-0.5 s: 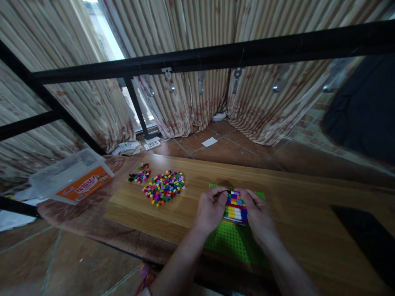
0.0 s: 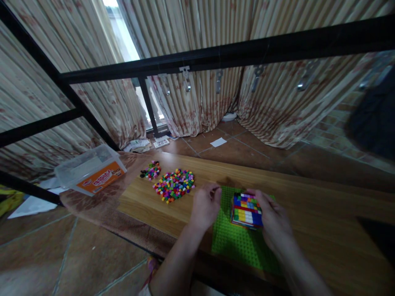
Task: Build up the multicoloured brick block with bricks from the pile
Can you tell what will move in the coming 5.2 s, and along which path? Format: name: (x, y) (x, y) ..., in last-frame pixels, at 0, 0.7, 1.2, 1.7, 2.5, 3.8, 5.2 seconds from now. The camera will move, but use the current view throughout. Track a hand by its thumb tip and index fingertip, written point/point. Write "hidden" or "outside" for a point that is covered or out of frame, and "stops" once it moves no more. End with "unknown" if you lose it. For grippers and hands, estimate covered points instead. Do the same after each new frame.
left hand: (218, 190)/(223, 192) (192, 188)/(195, 189) (208, 186)/(213, 187) (230, 195)/(235, 191) (232, 197)/(236, 183) (233, 195)/(236, 183) (235, 195)/(234, 187)
right hand: (256, 191)/(248, 192) (256, 190)/(250, 191) (260, 188)/(252, 191) (260, 187)/(251, 190) (259, 187)/(250, 192) (253, 188)/(245, 192) (237, 194)/(238, 189)

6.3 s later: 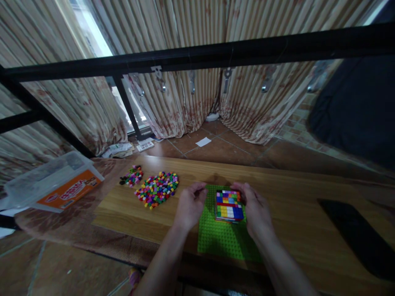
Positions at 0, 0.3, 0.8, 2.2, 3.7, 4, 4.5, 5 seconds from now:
left hand: (206, 192)/(209, 187) (182, 193)/(185, 193) (170, 194)/(171, 195) (216, 198)/(219, 196) (216, 198)/(219, 195) (215, 197)/(218, 192) (214, 199)/(219, 191) (212, 196)/(217, 191)
right hand: (245, 183)/(234, 185) (243, 183)/(234, 186) (241, 184)/(233, 186) (237, 183)/(230, 186) (219, 192)/(221, 188) (218, 192)/(220, 189) (218, 193)/(220, 191) (227, 187)/(222, 188)

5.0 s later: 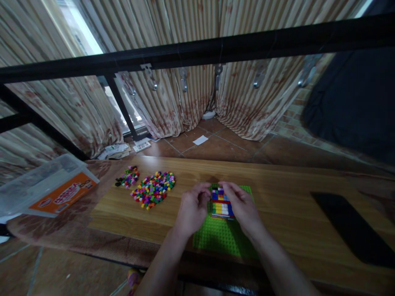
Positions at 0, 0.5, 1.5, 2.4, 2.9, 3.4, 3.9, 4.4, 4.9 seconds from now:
small green brick: hidden hidden hidden (191, 183) (214, 193) (229, 187) hidden hidden hidden
left hand: (208, 194)/(213, 189) (215, 191)/(216, 191) (169, 191)/(172, 186) (191, 187)/(191, 185) (217, 196)/(218, 190) (206, 187)/(204, 185) (213, 192)/(212, 191) (214, 193)/(213, 193) (214, 194)/(214, 194)
right hand: (222, 184)/(217, 185) (227, 182)/(219, 186) (238, 180)/(231, 182) (239, 180)/(233, 178) (220, 195)/(212, 192) (233, 187)/(228, 187) (219, 194)/(216, 195) (218, 193)/(220, 186) (218, 193)/(219, 186)

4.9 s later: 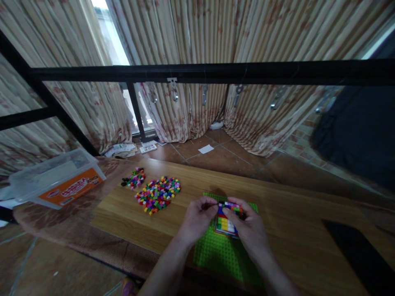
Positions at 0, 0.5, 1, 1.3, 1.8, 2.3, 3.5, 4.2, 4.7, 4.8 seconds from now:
small yellow brick: hidden hidden hidden hidden hidden (201, 195) (224, 209) (239, 206) (229, 210) (229, 210)
left hand: (220, 207)/(220, 208) (212, 205)/(213, 206) (191, 201)/(195, 203) (166, 198)/(170, 196) (169, 197)/(173, 196) (203, 198)/(200, 196) (227, 213)/(225, 212) (217, 203)/(215, 203) (218, 208)/(219, 209) (218, 208)/(219, 209)
right hand: (225, 208)/(226, 200) (243, 198)/(237, 199) (243, 199)/(238, 199) (242, 199)/(237, 200) (242, 198)/(237, 200) (238, 207)/(234, 203) (227, 216)/(221, 210) (242, 208)/(237, 207) (232, 211)/(228, 210) (232, 211)/(228, 210)

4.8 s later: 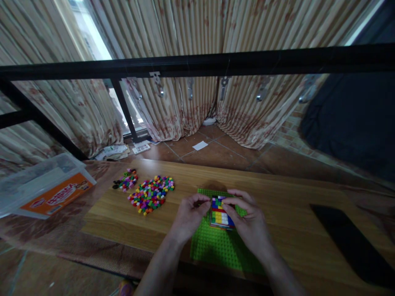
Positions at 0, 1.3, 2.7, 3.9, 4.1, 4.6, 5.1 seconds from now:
small yellow brick: hidden hidden hidden (184, 200) (189, 196) (209, 200) (216, 210)
left hand: (212, 203)/(213, 204) (207, 203)/(208, 203) (173, 198)/(178, 195) (182, 203)/(187, 203) (190, 200)/(192, 200) (212, 205)/(210, 198) (218, 213)/(217, 196)
right hand: (225, 204)/(222, 204) (231, 196)/(230, 190) (232, 195)/(229, 193) (233, 195)/(230, 193) (234, 195)/(232, 193) (223, 209)/(217, 203) (219, 214)/(210, 207)

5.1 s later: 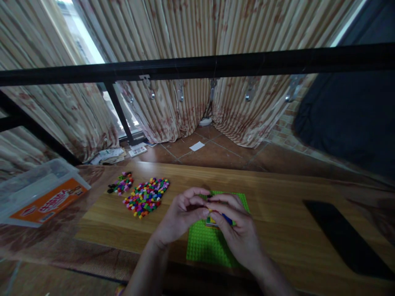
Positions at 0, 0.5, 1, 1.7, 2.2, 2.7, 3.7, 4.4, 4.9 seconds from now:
small yellow brick: (210, 210) (219, 204) (219, 204) hidden hidden hidden hidden hidden hidden
small dark green brick: hidden hidden hidden hidden hidden (183, 203) (203, 200) (215, 207) (226, 202)
left hand: (211, 213)/(210, 196) (210, 204)/(208, 195) (207, 203)/(206, 201) (209, 205)/(210, 204) (195, 201)/(197, 200) (180, 208)/(182, 209) (205, 204)/(204, 194) (215, 209)/(215, 198) (204, 201)/(203, 198)
right hand: (213, 214)/(204, 208) (222, 207)/(219, 206) (222, 205)/(218, 203) (220, 203)/(221, 194) (222, 203)/(223, 193) (230, 197)/(229, 193) (226, 203)/(222, 198) (221, 209)/(215, 207) (229, 201)/(227, 201)

